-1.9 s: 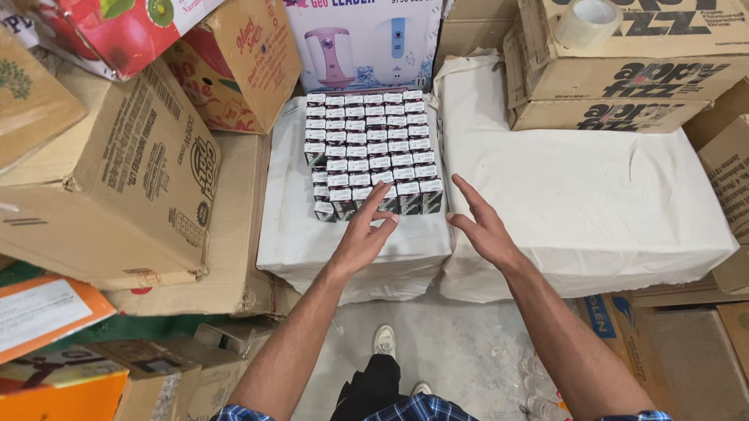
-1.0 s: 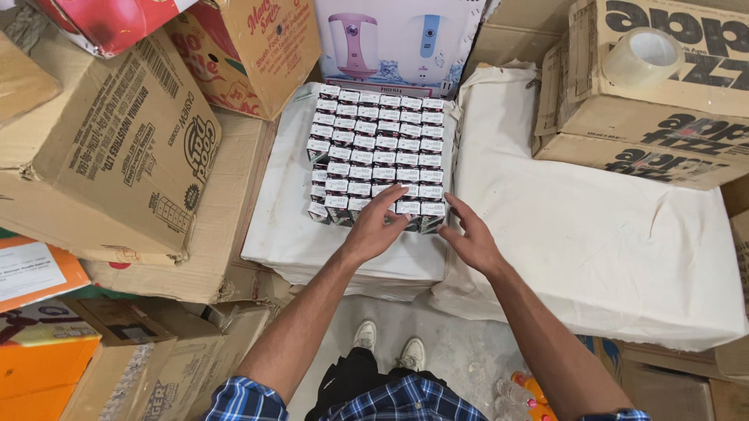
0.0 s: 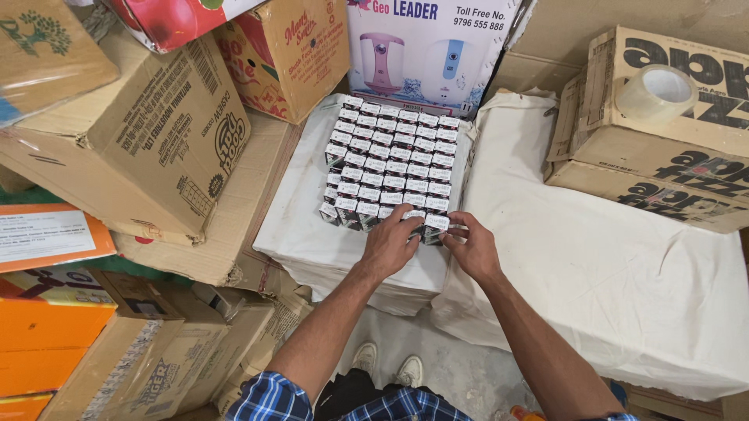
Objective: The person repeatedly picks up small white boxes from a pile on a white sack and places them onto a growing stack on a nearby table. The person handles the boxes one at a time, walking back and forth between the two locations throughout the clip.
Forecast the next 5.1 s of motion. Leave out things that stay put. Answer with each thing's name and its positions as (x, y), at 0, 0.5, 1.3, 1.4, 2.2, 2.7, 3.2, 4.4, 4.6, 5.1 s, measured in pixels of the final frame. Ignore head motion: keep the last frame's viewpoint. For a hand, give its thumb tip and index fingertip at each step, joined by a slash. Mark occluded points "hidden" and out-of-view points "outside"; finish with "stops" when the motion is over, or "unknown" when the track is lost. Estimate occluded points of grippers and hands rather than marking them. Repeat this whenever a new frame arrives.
small black-and-white drink carton: (435, 228) (445, 213) (455, 287) (457, 310) outside hidden hidden hidden hidden hidden
left hand: (416, 239)/(422, 220) (434, 221)/(432, 199) (440, 286)/(447, 268) (443, 305)/(453, 287) outside unknown
right hand: (444, 239)/(448, 217) (451, 226)/(457, 200) (461, 304)/(475, 277) (462, 326)/(481, 302) outside unknown

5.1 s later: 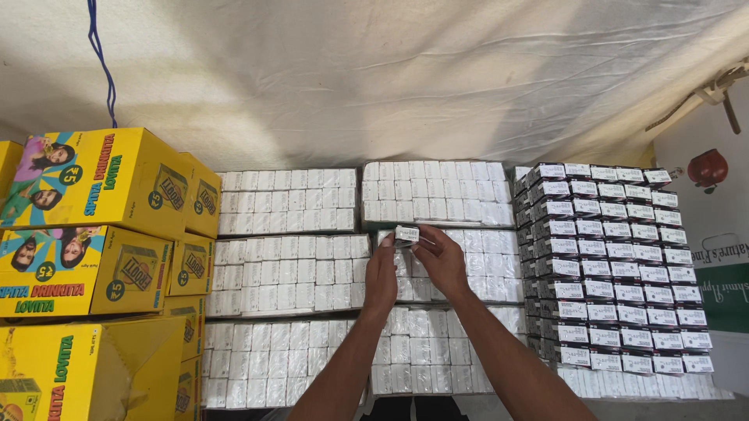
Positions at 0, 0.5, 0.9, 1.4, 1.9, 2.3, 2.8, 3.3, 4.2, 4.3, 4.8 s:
thin wrapped drinking straw: hidden hidden (436, 271) (438, 280) (392, 278) (331, 276) (311, 286) stops
left hand: (386, 244)/(392, 230) (386, 254)/(381, 233) (421, 278)/(423, 263) (434, 291)/(427, 269) (376, 285)/(379, 269) (328, 297)/(321, 274) (302, 310)/(276, 279) outside outside outside unknown
right hand: (414, 250)/(418, 224) (417, 252)/(417, 223) (451, 267)/(451, 248) (448, 281)/(439, 276) (399, 277)/(391, 273) (334, 277)/(327, 264) (300, 283)/(299, 253) outside/(209, 420) outside outside unknown

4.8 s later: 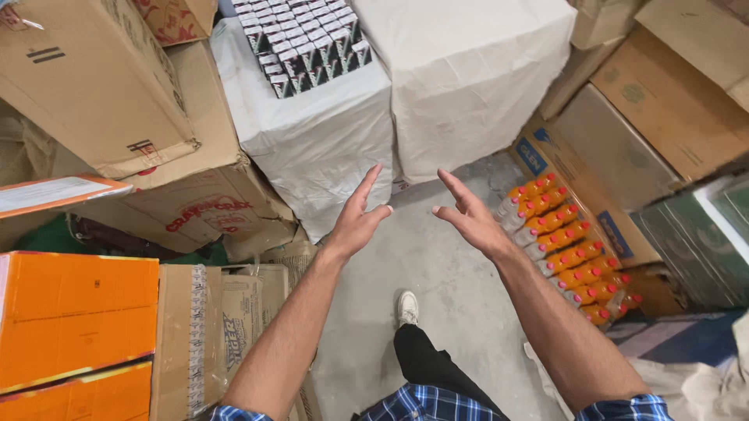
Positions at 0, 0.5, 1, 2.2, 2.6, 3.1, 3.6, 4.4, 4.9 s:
small black-and-white drink carton: (342, 42) (342, 42) (342, 42) (479, 76) (653, 257) outside outside outside outside
left hand: (388, 212)/(380, 165) (352, 104)/(340, 69) (343, 53)/(337, 49) (473, 71)/(472, 82) (652, 244)/(634, 246) outside outside outside outside
right hand: (435, 211)/(440, 168) (376, 97)/(380, 69) (355, 61)/(362, 49) (476, 88)/(496, 75) (638, 273)/(680, 261) outside outside outside outside

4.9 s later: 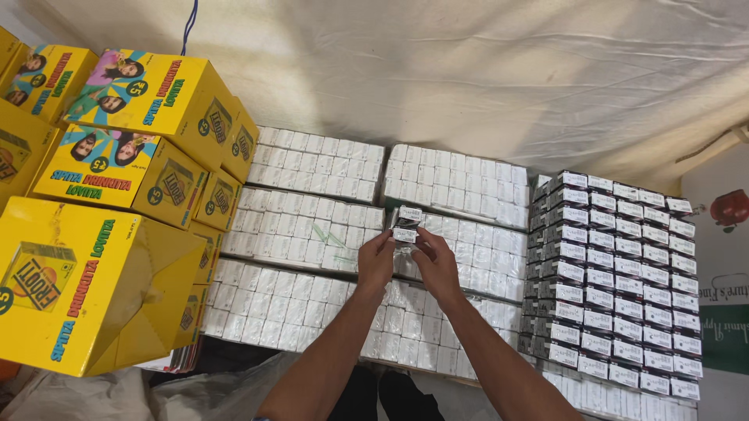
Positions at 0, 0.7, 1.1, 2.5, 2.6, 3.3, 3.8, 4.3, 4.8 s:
left hand: (393, 237)/(390, 229) (396, 232)/(397, 222) (403, 236)/(394, 212) outside outside outside unknown
right hand: (415, 254)/(419, 229) (417, 252)/(424, 230) (429, 246)/(440, 220) outside outside outside unknown

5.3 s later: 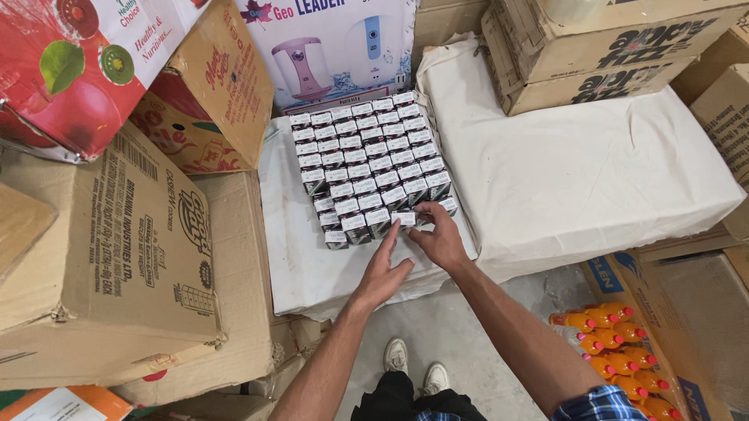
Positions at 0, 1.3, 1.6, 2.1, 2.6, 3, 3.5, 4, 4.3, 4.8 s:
small black-and-white drink carton: (403, 222) (549, 388) outside outside hidden hidden hidden hidden hidden hidden
left hand: (410, 264)/(399, 217) outside/(522, 369) outside outside unknown
right hand: (410, 234)/(416, 209) (552, 408)/(568, 369) outside outside unknown

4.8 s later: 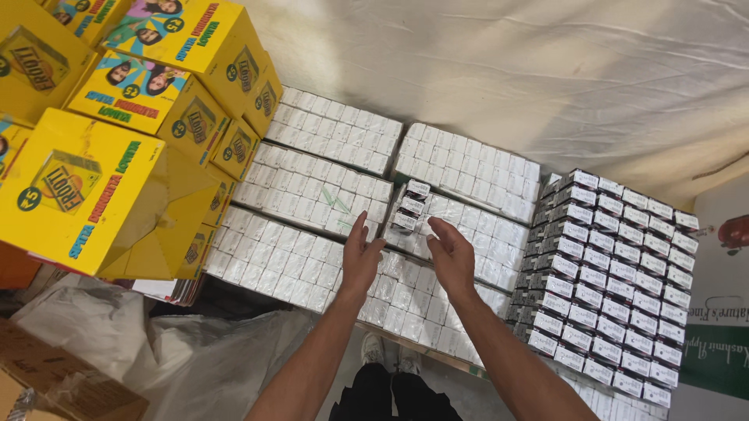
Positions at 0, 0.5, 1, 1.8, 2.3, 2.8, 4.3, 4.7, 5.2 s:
left hand: (382, 240)/(362, 212) (291, 297)/(261, 252) outside outside outside outside outside outside unknown
right hand: (430, 240)/(432, 218) (378, 250)/(379, 205) outside/(170, 373) outside outside outside outside outside outside

